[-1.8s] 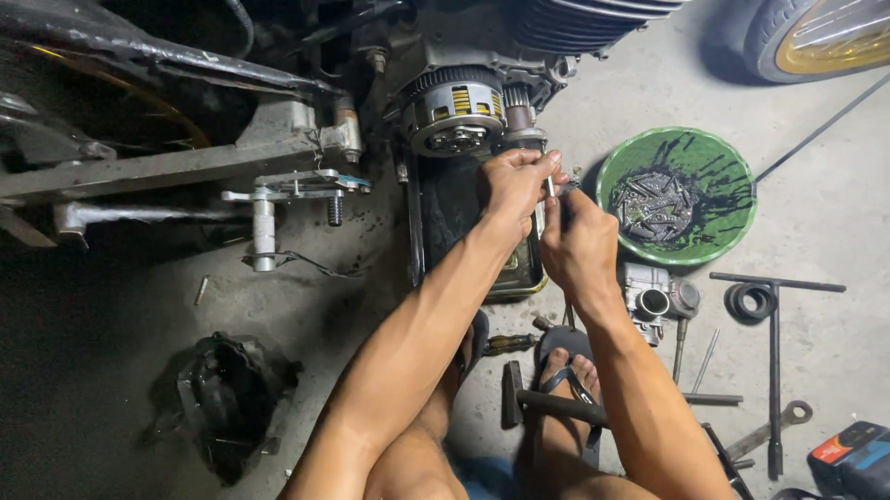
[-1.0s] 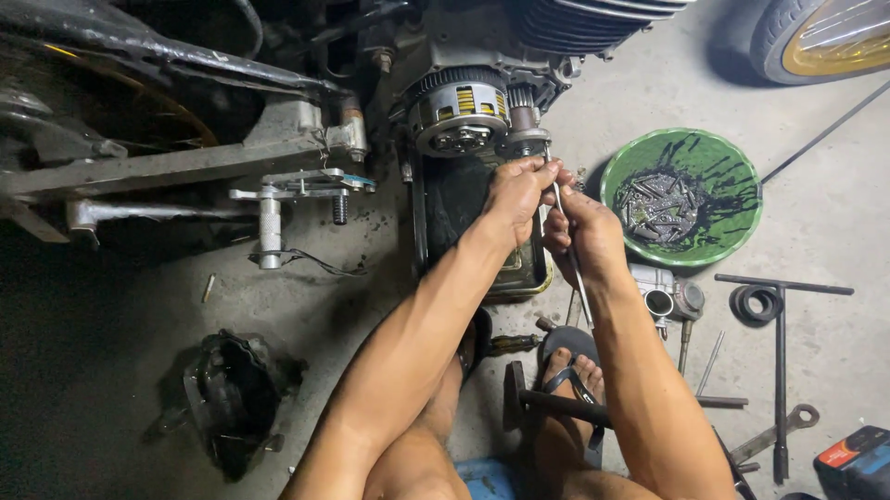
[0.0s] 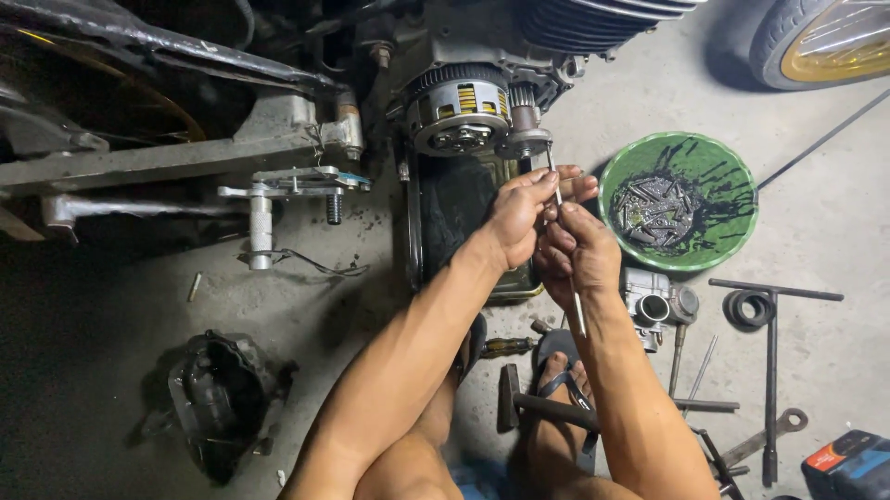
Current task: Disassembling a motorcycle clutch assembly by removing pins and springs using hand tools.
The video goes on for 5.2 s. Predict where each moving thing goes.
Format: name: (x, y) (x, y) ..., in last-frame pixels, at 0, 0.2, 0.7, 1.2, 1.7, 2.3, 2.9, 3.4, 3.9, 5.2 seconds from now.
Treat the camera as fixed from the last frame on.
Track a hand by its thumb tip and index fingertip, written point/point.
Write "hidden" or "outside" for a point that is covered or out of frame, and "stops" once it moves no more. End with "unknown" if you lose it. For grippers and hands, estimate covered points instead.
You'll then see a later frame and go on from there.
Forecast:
long steel screwdriver shaft: (566, 239) (567, 237) (535, 235) (533, 241) (553, 241) (556, 235) (564, 238) (557, 215) stops
yellow and black screwdriver handle: (508, 347) (508, 347) (508, 347) (593, 367) (810, 419) (566, 400) (579, 402) (577, 317) (577, 306) (574, 305)
left hand: (559, 174)/(581, 169) (558, 170)/(575, 169) (547, 168)/(562, 168) (547, 188)/(545, 157) (561, 170)/(565, 161) (552, 152)/(558, 152) (551, 148)/(558, 146) (551, 171)/(568, 171) (557, 189)/(572, 192) (554, 181)/(573, 183)
right hand: (565, 202)/(549, 208) (567, 199)/(552, 206) (538, 400)/(546, 366) (514, 364)/(509, 345) (831, 416)/(826, 377) (556, 387)/(572, 366) (575, 392)/(584, 364) (569, 296)/(585, 278) (590, 286)/(572, 287) (566, 300)/(582, 286)

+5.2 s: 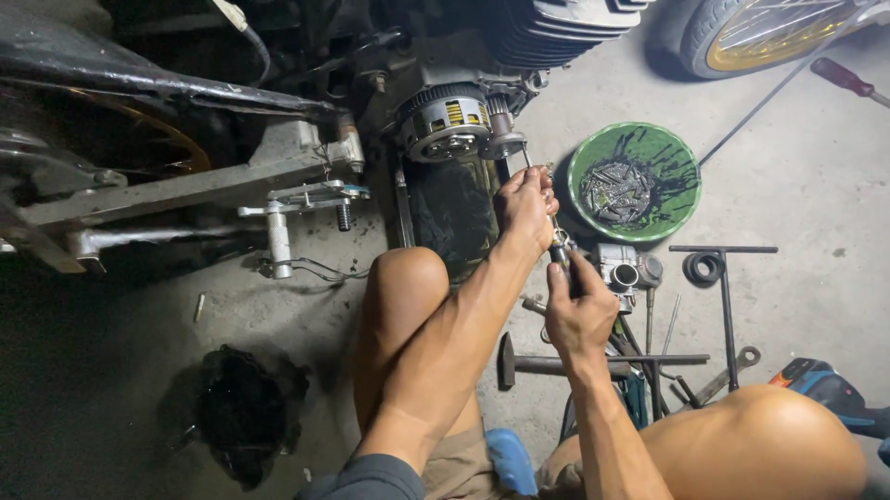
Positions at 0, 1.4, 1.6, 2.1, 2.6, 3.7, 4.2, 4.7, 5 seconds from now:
yellow and black screwdriver handle: (563, 267) (564, 272) (560, 269) (566, 296) (557, 287) (568, 282) (565, 281) (549, 280) (561, 285)
left hand: (533, 169)/(549, 169) (525, 160)/(540, 160) (529, 176)/(548, 179) (537, 188)/(556, 209) (532, 193)/(554, 209) (567, 240)/(539, 212) (539, 191)/(538, 183) (533, 188)/(549, 187) (536, 186)/(548, 188)
right hand: (555, 266)/(567, 254) (556, 267)/(567, 257) (567, 269)/(555, 272) (557, 304)/(580, 282) (576, 283)/(560, 291) (570, 279)/(568, 273) (549, 274)/(575, 263) (559, 260)/(541, 269) (538, 288)/(578, 263)

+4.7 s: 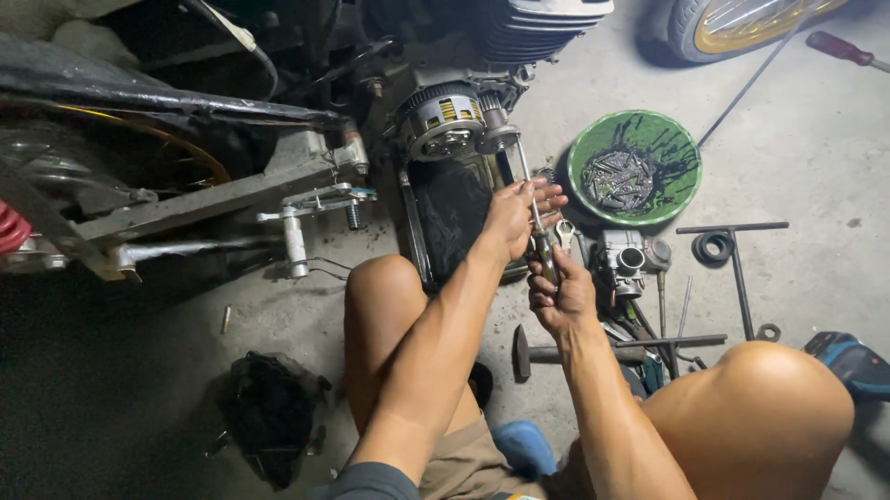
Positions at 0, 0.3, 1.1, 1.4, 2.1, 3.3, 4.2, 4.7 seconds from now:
long steel screwdriver shaft: (530, 189) (531, 190) (534, 187) (534, 193) (531, 194) (536, 198) (504, 295) (496, 306)
yellow and black screwdriver handle: (548, 264) (559, 266) (569, 257) (566, 266) (554, 266) (554, 270) (508, 334) (497, 341)
left hand: (528, 180)/(544, 178) (532, 178)/(543, 179) (536, 175)/(544, 177) (535, 177)/(540, 179) (515, 142)/(525, 147) (525, 150)/(528, 151) (506, 260)/(506, 259) (489, 276)/(492, 275)
right hand: (556, 243)/(540, 254) (537, 270)/(573, 243) (585, 248)/(567, 253) (558, 278)/(577, 262) (548, 271)/(557, 249) (545, 274)/(558, 255) (501, 326)/(507, 327) (493, 339)/(500, 340)

